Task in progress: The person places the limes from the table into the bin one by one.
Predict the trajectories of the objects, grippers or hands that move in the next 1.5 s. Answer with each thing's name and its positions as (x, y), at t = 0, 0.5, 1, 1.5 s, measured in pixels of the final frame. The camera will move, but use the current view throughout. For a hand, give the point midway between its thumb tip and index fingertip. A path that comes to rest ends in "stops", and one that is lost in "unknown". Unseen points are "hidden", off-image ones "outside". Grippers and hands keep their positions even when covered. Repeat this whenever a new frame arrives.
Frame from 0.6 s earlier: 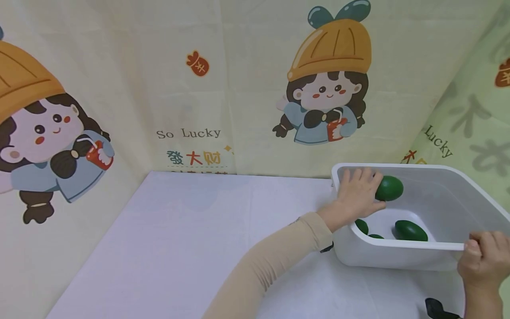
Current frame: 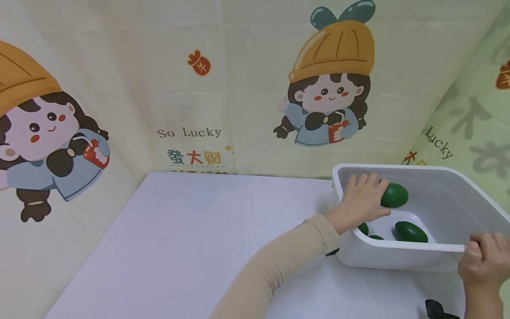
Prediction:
dark green oval lime: (393, 195) (380, 212) (404, 217) (404, 217)
left hand: (393, 200) (395, 197) (390, 194) (378, 192)

